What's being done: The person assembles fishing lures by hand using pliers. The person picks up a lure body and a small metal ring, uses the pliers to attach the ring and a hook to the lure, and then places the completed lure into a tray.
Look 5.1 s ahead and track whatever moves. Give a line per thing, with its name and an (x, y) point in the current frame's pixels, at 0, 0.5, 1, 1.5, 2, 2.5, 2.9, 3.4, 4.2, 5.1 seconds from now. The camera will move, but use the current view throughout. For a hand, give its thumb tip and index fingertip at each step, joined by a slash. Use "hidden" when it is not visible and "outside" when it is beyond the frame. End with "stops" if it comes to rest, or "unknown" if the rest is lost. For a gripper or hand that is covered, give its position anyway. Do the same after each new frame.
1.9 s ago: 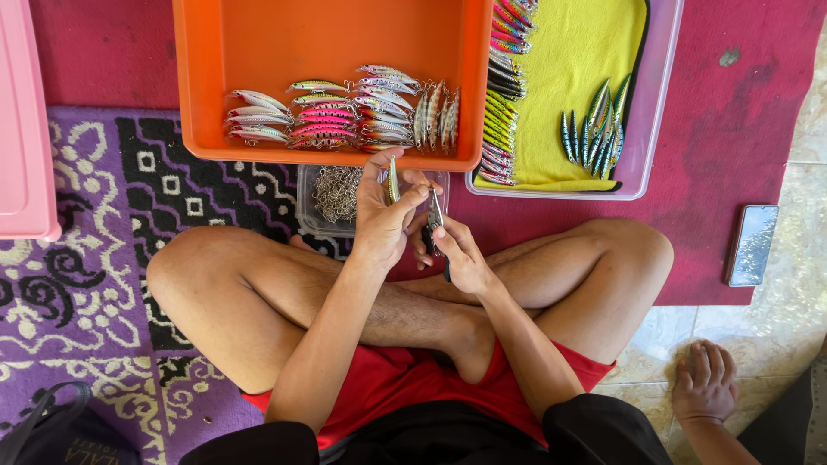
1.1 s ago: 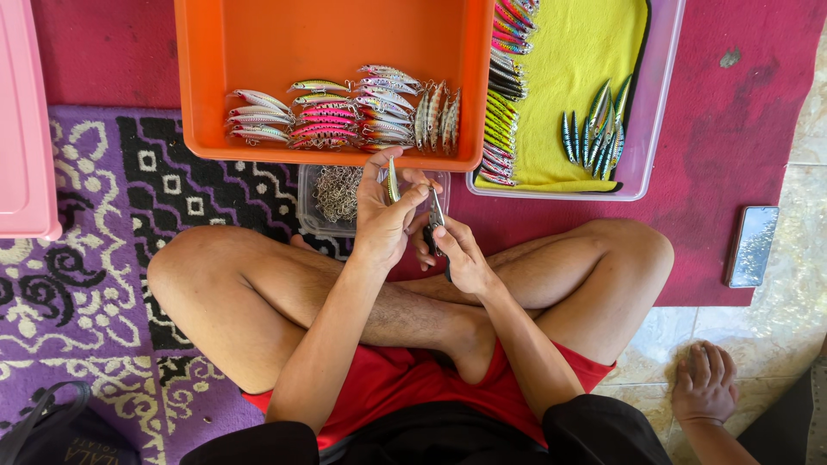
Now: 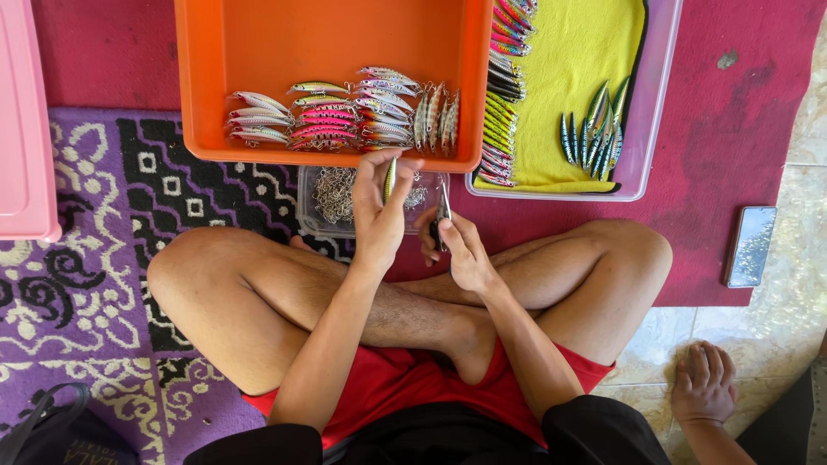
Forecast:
black-handled pliers: (443, 217) (448, 214) (446, 216) (459, 230) (457, 213) (459, 235) (452, 232) (450, 208) (456, 234) (448, 206)
green and yellow fishing lure: (390, 180) (415, 206) stops
left hand: (410, 170)/(400, 151) (435, 193)/(445, 171) (434, 192)/(446, 180) (436, 191)/(450, 182) (437, 195)/(451, 188) (439, 192)/(453, 183) (441, 196)/(457, 186) (437, 192)/(453, 178) (435, 191)/(449, 188) (432, 195)/(443, 172)
right hand: (445, 218)/(412, 228) (448, 214)/(423, 237) (442, 212)/(426, 246) (460, 214)/(441, 245) (456, 213)/(461, 234) (463, 215)/(434, 248) (459, 212)/(432, 239) (452, 217)/(448, 235) (463, 213)/(440, 247) (445, 218)/(449, 238)

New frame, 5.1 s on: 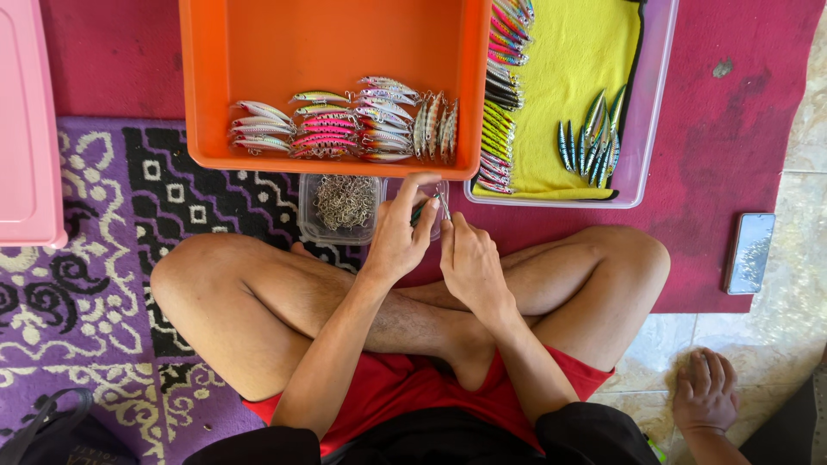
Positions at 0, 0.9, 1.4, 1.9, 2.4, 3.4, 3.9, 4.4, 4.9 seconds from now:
black-handled pliers: (447, 212) (433, 202) (447, 224) (451, 227) (466, 214) (475, 210) (485, 215) (478, 210) (487, 207)
green and yellow fishing lure: (416, 213) (374, 186) (381, 185) (396, 192) (410, 202) stops
small metal split ring: hidden hidden (421, 195) (424, 194) (438, 218) (445, 212) (446, 208) (441, 209) (447, 208)
left hand: (431, 201)/(442, 178) (386, 172)/(390, 157) (400, 184)/(382, 153) (419, 203)/(395, 157) (433, 217)/(420, 166) (436, 216)/(426, 170) (441, 216)/(417, 169) (436, 211)/(408, 162) (439, 213)/(420, 169)
right hand: (444, 223)/(449, 243) (425, 214)/(448, 210) (431, 223)/(439, 237) (438, 225)/(440, 235) (438, 217)/(442, 205) (448, 208)/(455, 201) (452, 204)/(464, 206) (448, 205)/(455, 200) (455, 203)/(462, 199)

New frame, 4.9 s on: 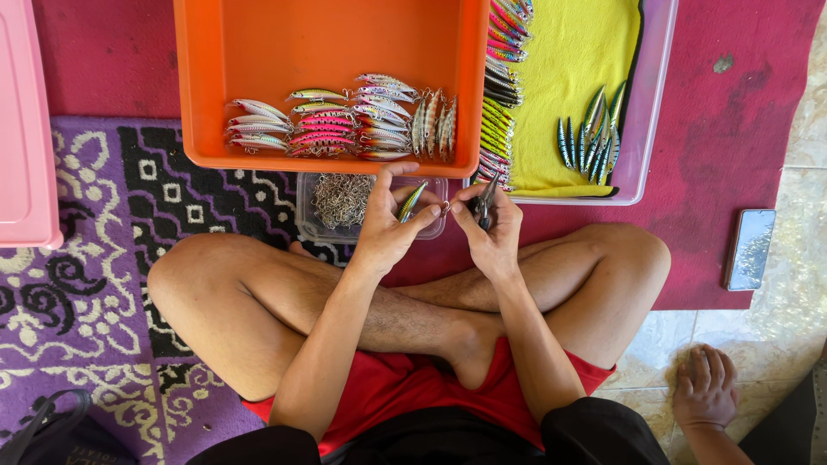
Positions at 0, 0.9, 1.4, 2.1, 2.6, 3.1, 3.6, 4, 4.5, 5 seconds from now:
black-handled pliers: (486, 205) (476, 230) (480, 208) (478, 205) (431, 234) (434, 236) (434, 235) (435, 234) (455, 232) (453, 230)
green and yellow fishing lure: (411, 201) (422, 212) (415, 201) (420, 204) (403, 194) (407, 195) (407, 195) (408, 195) (399, 186) (406, 179)
small metal split ring: (446, 207) (449, 223) (447, 208) (451, 208) (427, 197) (432, 199) (433, 198) (433, 197) (456, 183) (457, 187)
left hand: (438, 211)/(418, 167) (453, 229)/(443, 180) (448, 217)/(433, 165) (450, 214)/(427, 162) (427, 201)/(405, 166) (432, 205)/(414, 168) (429, 204)/(413, 170) (432, 203)/(414, 170) (396, 195)/(411, 202) (410, 199)/(420, 180)
right hand: (453, 201)/(461, 197) (450, 214)/(453, 218) (449, 214)/(460, 209) (456, 212)/(461, 205) (434, 222)/(406, 245) (443, 226)/(415, 246) (441, 225)/(415, 246) (443, 225)/(416, 248) (465, 201)/(443, 228) (467, 207)/(437, 236)

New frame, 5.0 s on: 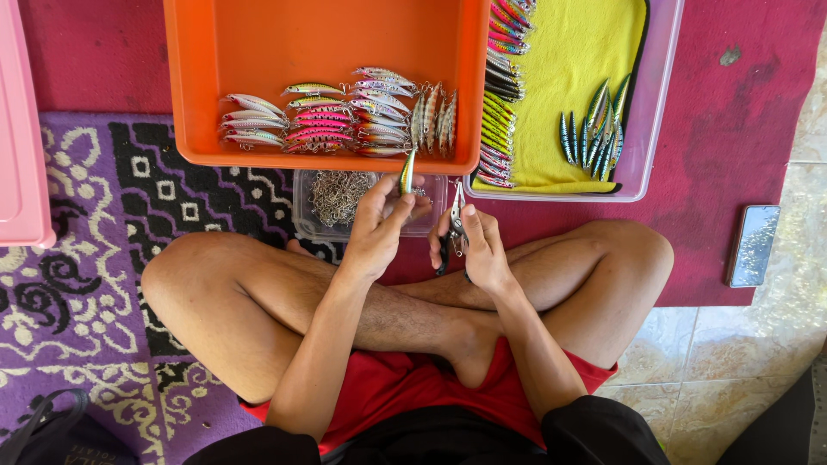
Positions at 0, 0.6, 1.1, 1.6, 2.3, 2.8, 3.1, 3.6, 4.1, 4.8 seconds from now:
black-handled pliers: (455, 226) (444, 224) (443, 226) (446, 230) (444, 243) (442, 222) (450, 244) (438, 240) (440, 219) (441, 221)
green and yellow fishing lure: (407, 174) (426, 185) stops
small metal split ring: (459, 182) (435, 194) (435, 194) (433, 197) hidden hidden hidden hidden hidden hidden
left hand: (411, 195)/(421, 175) (436, 211)/(433, 193) (436, 212)/(435, 194) (432, 211)/(432, 196) (435, 211)/(434, 193) (435, 212)/(434, 192) (434, 209)/(434, 188) (433, 207)/(432, 186) (436, 209)/(436, 188) (438, 210)/(439, 191)
right hand: (469, 203)/(438, 233) (447, 213)/(442, 252) (450, 211)/(437, 250) (451, 214)/(441, 251) (446, 214)/(434, 266) (445, 225)/(448, 250) (451, 214)/(436, 254) (443, 209)/(429, 255) (443, 222)/(445, 243) (444, 223)/(446, 246)

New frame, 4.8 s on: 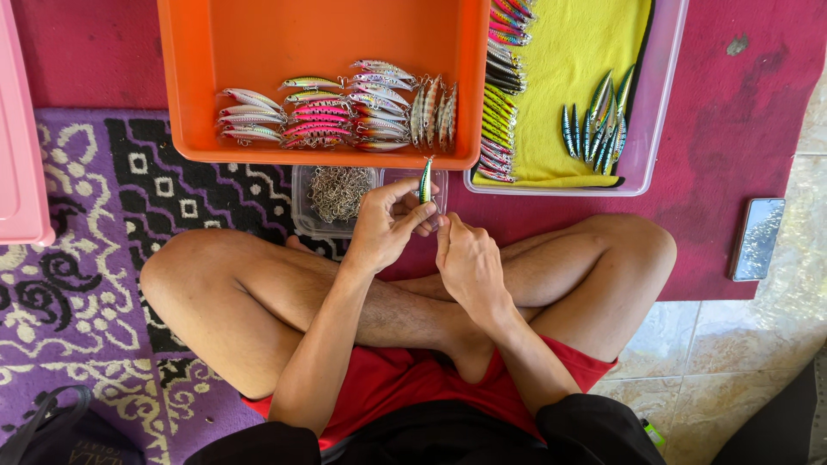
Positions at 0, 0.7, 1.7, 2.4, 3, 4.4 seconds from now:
black-handled pliers: (441, 217) (438, 211) (437, 201) (595, 141) (604, 56) (454, 220)
green and yellow fishing lure: (425, 183) (424, 178) (315, 84) (332, 84) (313, 86) (313, 86)
green and yellow fishing lure: (601, 94) (601, 94) (601, 94) (601, 94) hidden (399, 159)
left hand: (437, 207)/(438, 187) (437, 202)/(435, 178) (307, 95)/(307, 84) (319, 94)/(332, 66) (432, 177)/(433, 159) (418, 177)/(420, 175)
right hand: (443, 219)/(445, 242) (442, 215)/(439, 238) (443, 207)/(442, 232) (569, 138)/(576, 140) (600, 85)/(609, 79) (449, 232)/(462, 225)

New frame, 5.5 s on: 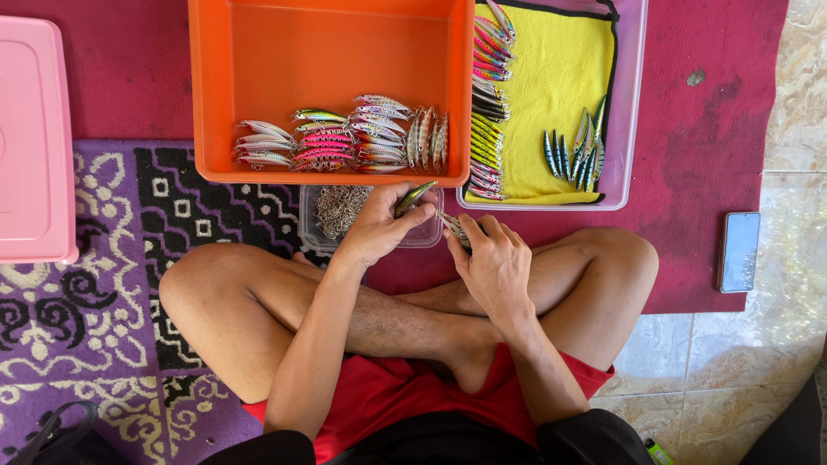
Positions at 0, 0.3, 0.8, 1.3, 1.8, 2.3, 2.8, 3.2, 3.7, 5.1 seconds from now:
black-handled pliers: (457, 231) (455, 231) (464, 219) (470, 222) (469, 226) (466, 224) (468, 221) (477, 222) (478, 223) (473, 208)
green and yellow fishing lure: (413, 196) (411, 191) (413, 191) (420, 199) (422, 198) (427, 206) (426, 209) (429, 206) (427, 211) (427, 195)
small metal split ring: (437, 212) (432, 213) (436, 209) (440, 213) (444, 216) (441, 230) (443, 226) (446, 220) (446, 227) hidden
left hand: (436, 209)/(439, 198) (430, 211)/(432, 194) (431, 206)/(434, 189) (438, 216)/(447, 195) (441, 213)/(441, 185) (440, 230)/(453, 192) (442, 228)/(453, 192) (444, 217)/(445, 180) (450, 222)/(444, 178) (439, 207)/(426, 181)
right hand: (451, 235)/(462, 222) (446, 231)/(460, 218) (440, 215)/(440, 199) (441, 220)/(449, 213) (441, 224)/(454, 217) (435, 237)/(450, 223) (439, 230)/(452, 221) (448, 225)/(463, 218) (447, 234)/(468, 224) (454, 199)/(459, 196)

